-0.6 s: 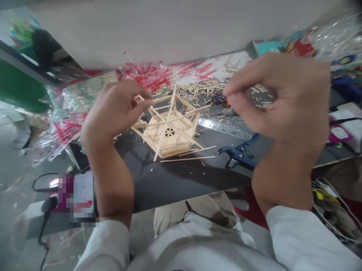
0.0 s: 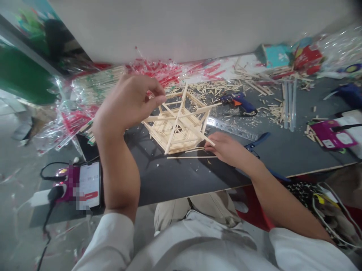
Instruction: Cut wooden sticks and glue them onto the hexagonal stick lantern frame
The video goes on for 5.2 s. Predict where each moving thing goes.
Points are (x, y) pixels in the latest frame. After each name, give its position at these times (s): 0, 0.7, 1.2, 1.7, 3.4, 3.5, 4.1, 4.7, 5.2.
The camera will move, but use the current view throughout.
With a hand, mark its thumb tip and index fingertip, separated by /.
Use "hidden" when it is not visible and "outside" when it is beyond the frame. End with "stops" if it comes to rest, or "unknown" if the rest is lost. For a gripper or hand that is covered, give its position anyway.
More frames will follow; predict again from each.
thin wooden stick: (198, 150) (216, 126) (199, 117) (198, 116) (197, 113) stops
left hand: (162, 97)/(164, 102) (172, 102)/(174, 105) (179, 103)/(180, 104) (177, 103)/(180, 104) (187, 107)/(189, 111) unknown
right hand: (205, 146)/(206, 151) (218, 126)/(221, 128) (205, 122)/(209, 125) (201, 120)/(207, 124) (202, 120)/(206, 123) (202, 119)/(206, 123) stops

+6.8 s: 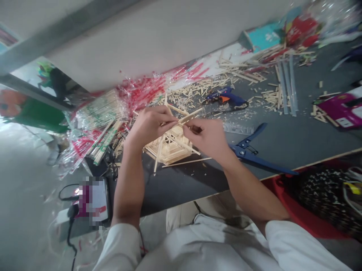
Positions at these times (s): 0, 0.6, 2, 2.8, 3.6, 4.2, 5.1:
thin wooden stick: (181, 124) (178, 132) (187, 176) (189, 179) stops
left hand: (177, 122)/(179, 125) (173, 128)/(174, 127) (183, 180)/(184, 176) (185, 182)/(187, 180) (183, 182)/(186, 183) (183, 183)/(186, 183) (180, 181)/(186, 174)
right hand: (185, 128)/(194, 137) (185, 137)/(193, 149) (189, 182)/(190, 182) (191, 181)/(192, 182) stops

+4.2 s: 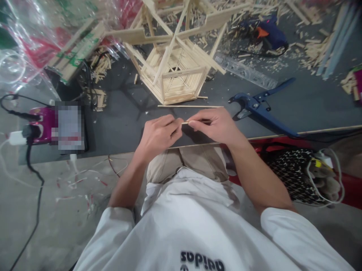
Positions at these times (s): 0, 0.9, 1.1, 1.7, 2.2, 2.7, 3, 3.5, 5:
thin wooden stick: (185, 123) (185, 120) (192, 121) (197, 112) (200, 105) (197, 103) (202, 107) (205, 111) (203, 111)
blue cutter pliers: (257, 106) (257, 106) (257, 106) (256, 108) (227, 124) (204, 131) (197, 127) (194, 131) (193, 129)
left hand: (178, 124)/(179, 128) (176, 120)/(183, 116) (169, 121)/(180, 121) (163, 124)/(178, 121) (168, 124)/(181, 120) (171, 125)/(180, 122) (176, 129)/(185, 124) (177, 130)/(185, 128) (173, 131)/(184, 128)
right hand: (189, 123)/(185, 126) (190, 120)/(187, 125) (197, 123)/(193, 121) (254, 119)/(256, 93) (230, 134)/(224, 126) (206, 142)/(200, 139) (200, 141)/(191, 133) (196, 144)/(188, 135) (195, 142)/(187, 136)

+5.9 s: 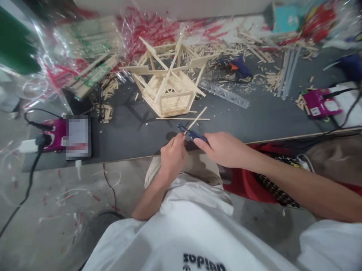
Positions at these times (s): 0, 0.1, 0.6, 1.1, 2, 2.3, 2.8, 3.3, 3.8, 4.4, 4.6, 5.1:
thin wooden stick: (195, 121) (194, 118) (194, 119) (184, 135) (166, 55) (174, 52) (185, 63) (186, 59) stops
blue cutter pliers: (194, 135) (194, 133) (196, 133) (193, 135) (193, 131) (193, 131) (197, 127) stops
left hand: (179, 139)/(184, 136) (179, 138)/(184, 135) (183, 138)/(186, 139) (180, 141)/(182, 143) (167, 56)/(166, 59) (173, 52)/(175, 55) (181, 57)/(182, 67) (182, 59)/(183, 70) (185, 58)/(182, 69) (186, 52)/(184, 64) (184, 52)/(184, 64) (186, 52)/(185, 67)
right hand: (193, 139)/(204, 148) (193, 137)/(204, 145) (194, 133)/(210, 148) (191, 137)/(208, 148) (192, 138)/(195, 120) (192, 137)/(194, 118) (215, 82)/(208, 82) (197, 30)/(192, 37) (185, 62)/(183, 48) (187, 68)/(183, 56) (189, 72)/(183, 59) (188, 72)/(183, 62)

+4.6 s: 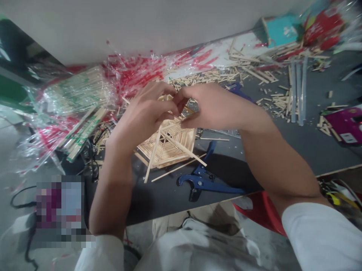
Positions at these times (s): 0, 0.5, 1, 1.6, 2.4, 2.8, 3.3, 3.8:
thin wooden stick: (179, 115) (180, 115) (180, 115) (178, 114) (179, 114) (178, 115) (141, 98) (127, 98)
blue hot glue gun with orange trigger: (238, 90) (238, 90) (238, 90) (238, 90) (238, 90) (238, 90) (236, 96) (227, 33)
left hand: (174, 112)/(176, 120) (177, 112)/(178, 121) (177, 113)/(176, 121) (175, 113)/(176, 121) (175, 113)/(178, 120) (171, 113)/(176, 121) (139, 97)/(145, 100) (123, 101)/(126, 99)
right hand: (183, 123)/(175, 115) (183, 123)/(175, 116) (181, 124)/(175, 116) (180, 122)/(173, 115) (187, 123)/(175, 116) (205, 100)/(200, 90) (227, 104)/(238, 101) (215, 77)/(227, 40)

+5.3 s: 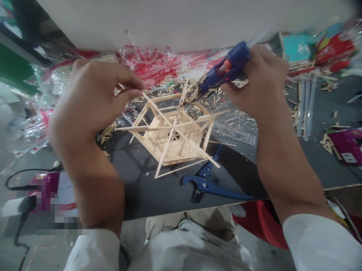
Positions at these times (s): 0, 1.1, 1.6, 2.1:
thin wooden stick: (144, 91) (159, 96) (161, 97) (163, 98)
blue hot glue gun with orange trigger: (226, 70) (203, 71) (201, 76) (199, 79)
left hand: (143, 93)/(144, 94) (153, 96)/(158, 101) (156, 97)/(164, 99) (153, 111)/(180, 91)
right hand: (222, 79)/(217, 67) (210, 83)/(202, 77) (207, 85)/(201, 83) (203, 87)/(197, 85)

